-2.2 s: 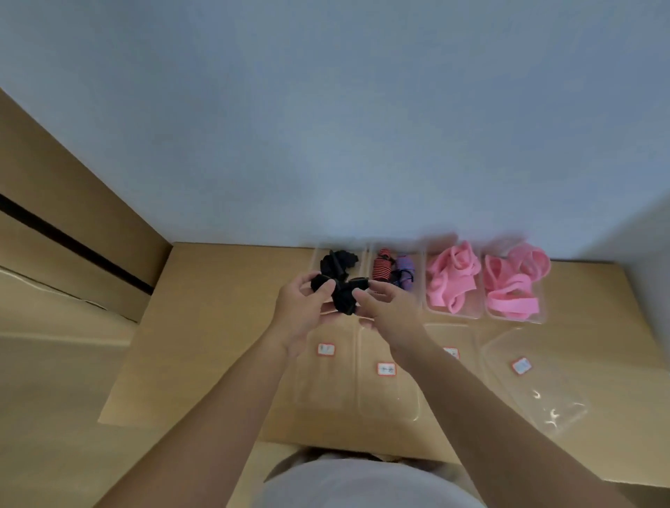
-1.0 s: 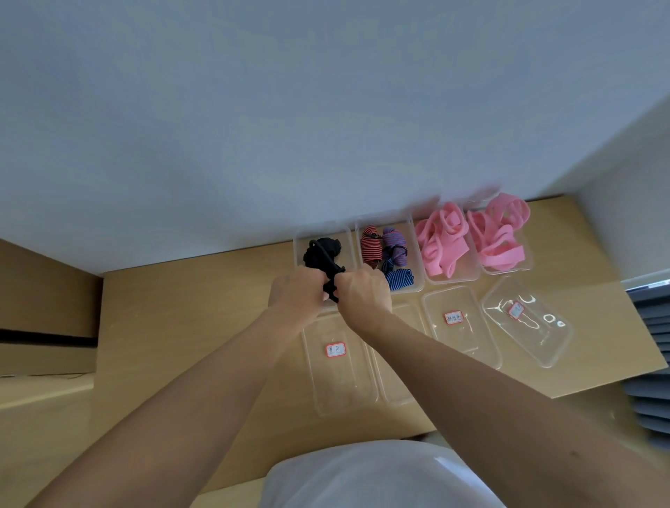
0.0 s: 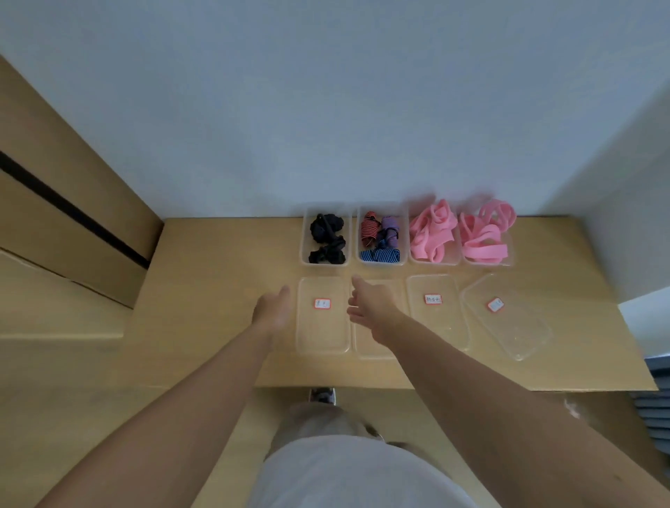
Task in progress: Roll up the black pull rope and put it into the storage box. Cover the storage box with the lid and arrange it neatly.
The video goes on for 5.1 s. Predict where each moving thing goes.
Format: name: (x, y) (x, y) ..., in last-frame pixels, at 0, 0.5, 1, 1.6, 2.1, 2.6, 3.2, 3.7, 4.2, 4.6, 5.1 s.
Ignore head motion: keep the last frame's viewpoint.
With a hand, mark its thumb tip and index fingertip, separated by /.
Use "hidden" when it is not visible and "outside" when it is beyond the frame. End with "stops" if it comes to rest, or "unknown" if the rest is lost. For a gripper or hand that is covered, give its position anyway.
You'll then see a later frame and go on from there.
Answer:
black pull rope bundle: (328, 252) (328, 252) (328, 252) (328, 252) (314, 280) (310, 280) (297, 277) stops
clear labeled lid: (322, 314) (321, 317) (314, 296) (330, 245) (320, 272) (316, 260) stops
clear box with black ropes: (327, 237) (327, 237) (327, 237) (327, 237) (317, 265) (317, 266) (310, 266) stops
left hand: (283, 289)/(288, 310) (295, 339)/(300, 342) (278, 309)/(280, 310) (297, 248)/(303, 246) (287, 280)/(291, 279) (282, 258)/(285, 255) (290, 263)/(300, 230) (290, 301)/(305, 233) (315, 293)/(303, 237) stops
right hand: (352, 278)/(347, 295) (342, 316)/(346, 332) (332, 309)/(331, 306) (345, 256)/(338, 254) (339, 277)/(337, 282) (335, 266)/(344, 256) (309, 253)/(322, 234) (302, 258)/(317, 238) (301, 257)/(323, 235) stops

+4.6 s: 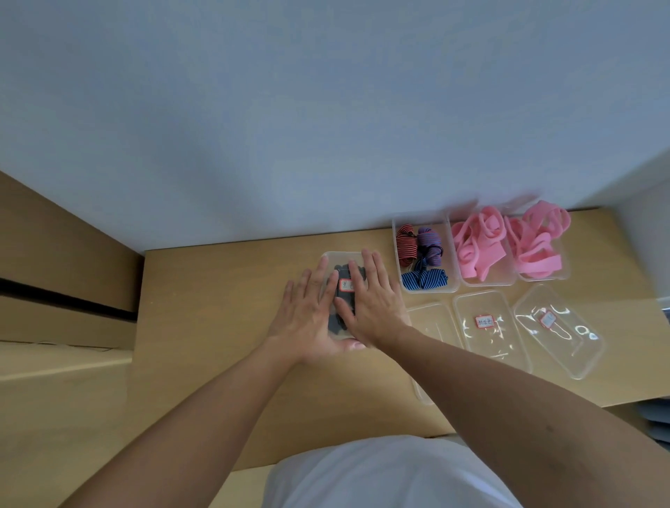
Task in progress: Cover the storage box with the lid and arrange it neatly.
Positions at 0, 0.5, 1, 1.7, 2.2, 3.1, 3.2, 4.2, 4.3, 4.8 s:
black pull rope bundle: (336, 323) (336, 323) (358, 300) (339, 300) stops
clear labeled lid: (344, 293) (345, 293) (349, 276) stops
clear labeled lid: (433, 335) (433, 335) (433, 335) (434, 355) (436, 321) (436, 298) (438, 309) (425, 301) stops
clear box with black ropes: (344, 296) (344, 296) (349, 279) stops
clear box with colorful jump ropes: (423, 256) (423, 256) (423, 256) (423, 256) (423, 256) (428, 269) (430, 280) (422, 305) stops
left hand: (366, 345)/(334, 269) (362, 342)/(333, 268) (363, 320)/(344, 276) (419, 371)/(424, 362) (417, 329)/(413, 318) (425, 301)/(432, 314) (427, 315)/(428, 331) (447, 353)/(421, 307) (450, 363)/(418, 306) (440, 357)/(421, 281)
right hand: (338, 295)/(355, 261) (340, 294)/(356, 262) (422, 329)/(424, 318) (463, 333)/(455, 324) (473, 324)/(470, 329) (474, 295)/(463, 304) (477, 306)/(468, 319) (459, 300)/(452, 275) (458, 308)/(449, 282) (449, 312)/(452, 294)

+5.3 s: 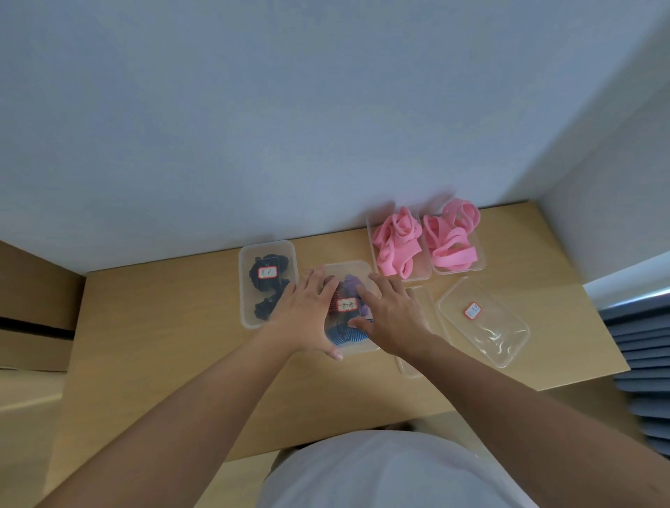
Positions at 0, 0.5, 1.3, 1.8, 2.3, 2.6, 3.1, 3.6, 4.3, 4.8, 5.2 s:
black pull rope bundle: (266, 308) (266, 308) (266, 308) (266, 308) (266, 308) (266, 308) (266, 308) (266, 308) (268, 291) (279, 288) (279, 288)
clear labeled lid: (269, 283) (269, 283) (269, 283) (269, 283) (269, 283) (269, 283) (269, 283) (268, 284) (273, 267) stops
clear labeled lid: (349, 306) (338, 303) (336, 303) (342, 306) (344, 305) (344, 303) (346, 305) (341, 285) (328, 256) stops
clear box with black ropes: (270, 286) (270, 286) (270, 286) (270, 286) (270, 286) (270, 286) (270, 286) (269, 286) (274, 269) stops
clear box with colorful jump ropes: (349, 309) (338, 307) (336, 307) (342, 309) (344, 308) (344, 307) (346, 306) (340, 288) (328, 259) stops
left hand: (343, 356)/(334, 276) (346, 356)/(336, 273) (356, 348)/(331, 271) (361, 349)/(325, 276) (356, 358)/(336, 271) (349, 338)/(332, 271) (347, 339)/(332, 308) (322, 327)/(313, 301) (328, 309)/(313, 270) (389, 334)/(398, 339) (415, 359)/(422, 351)
right hand: (351, 320)/(360, 286) (337, 302)/(343, 277) (327, 306)/(336, 267) (338, 312)/(344, 277) (339, 315)/(345, 279) (343, 323)/(352, 285) (346, 334)/(348, 292) (361, 321)/(346, 302) (346, 293)/(337, 269) (461, 334)/(457, 333) (461, 335)/(454, 337)

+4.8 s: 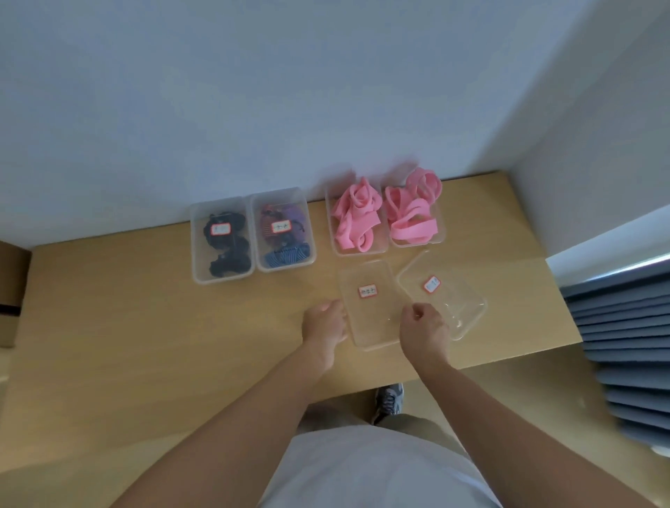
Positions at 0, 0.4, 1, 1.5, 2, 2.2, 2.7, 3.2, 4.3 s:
clear labeled lid: (374, 304) (385, 303) (379, 220) (359, 215) (349, 224) (348, 231) (349, 221) stops
clear box with pink band: (356, 218) (356, 218) (356, 218) (356, 218) (348, 225) stops
left hand: (340, 308)/(348, 314) (366, 333)/(372, 326) (355, 238)/(355, 226) (337, 229)/(336, 225) (318, 244)/(326, 251) (313, 243)/(319, 256) (321, 226)/(323, 241) (325, 220)/(323, 235) (322, 197)/(334, 216)
right hand: (413, 308)/(411, 307) (414, 309)/(407, 311) (410, 236)/(418, 207) (390, 237)/(389, 226) (383, 250)/(378, 242) (381, 254)/(376, 244) (356, 237)/(377, 210) (342, 214)/(368, 187) (340, 211)/(356, 197)

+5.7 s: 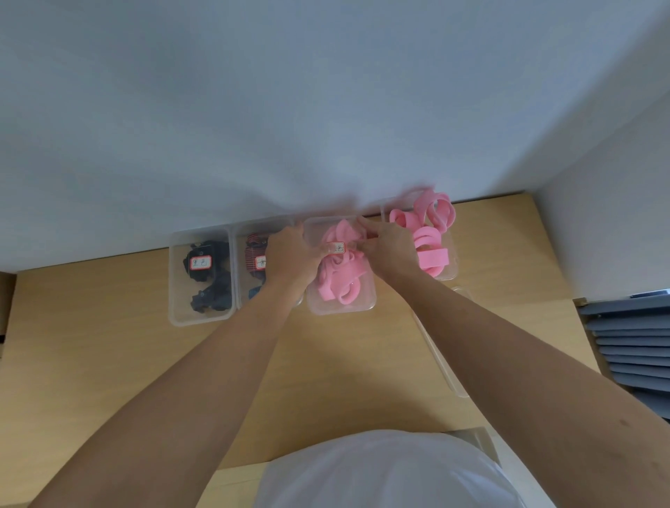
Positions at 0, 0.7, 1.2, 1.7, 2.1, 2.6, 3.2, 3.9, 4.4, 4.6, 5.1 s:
clear labeled lid: (448, 356) (448, 356) (448, 356) (448, 356) (448, 356) (448, 356) (448, 356) (448, 356) (448, 356) (483, 358) (523, 376)
left hand: (340, 242)/(309, 242) (343, 249)/(308, 225) (331, 244)/(317, 213) (352, 258)/(326, 218) (355, 261)/(341, 225) (355, 261)/(336, 227) (355, 272)/(344, 237) (351, 254)/(340, 220) (371, 316)/(380, 319) (417, 342)/(424, 348) (448, 363)/(448, 351)
right hand: (353, 240)/(361, 215) (356, 243)/(352, 224) (353, 240)/(352, 213) (358, 249)/(356, 215) (362, 251)/(360, 219) (366, 283)/(363, 249) (361, 289)/(361, 255) (352, 292)/(357, 249) (444, 296)/(448, 285) (489, 326)/(498, 321) (496, 339)/(491, 323)

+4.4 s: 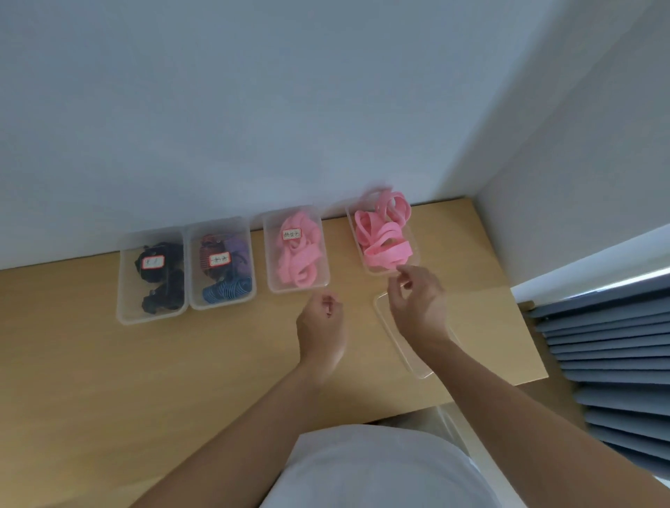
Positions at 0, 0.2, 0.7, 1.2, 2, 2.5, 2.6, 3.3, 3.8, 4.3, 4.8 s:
clear labeled lid: (412, 337) (424, 328) (445, 336) (465, 244) (401, 231) (398, 260) (398, 261) (400, 244) (391, 255) (392, 260) (393, 272)
clear box with pink band: (383, 234) (383, 234) (383, 234) (383, 234) (384, 244) (384, 262) (385, 263) (390, 265) (385, 268) (386, 272) (387, 281)
left hand: (332, 303)/(339, 305) (376, 327)/(381, 333) (403, 344)/(403, 333) (406, 250)/(411, 238) (363, 260)/(361, 228) (363, 271)/(376, 277) (356, 262)/(366, 280) (365, 239)/(372, 237) (360, 253)/(361, 238) (383, 250)/(361, 221) (386, 264)/(365, 235)
right hand: (396, 280)/(399, 270) (438, 309)/(447, 307) (445, 321)/(441, 308) (437, 229)/(449, 204) (392, 208)/(392, 205) (392, 238)/(404, 230) (395, 239)/(406, 232) (394, 222)/(414, 212) (382, 239)/(407, 219) (391, 246)/(414, 232) (388, 259)/(415, 244)

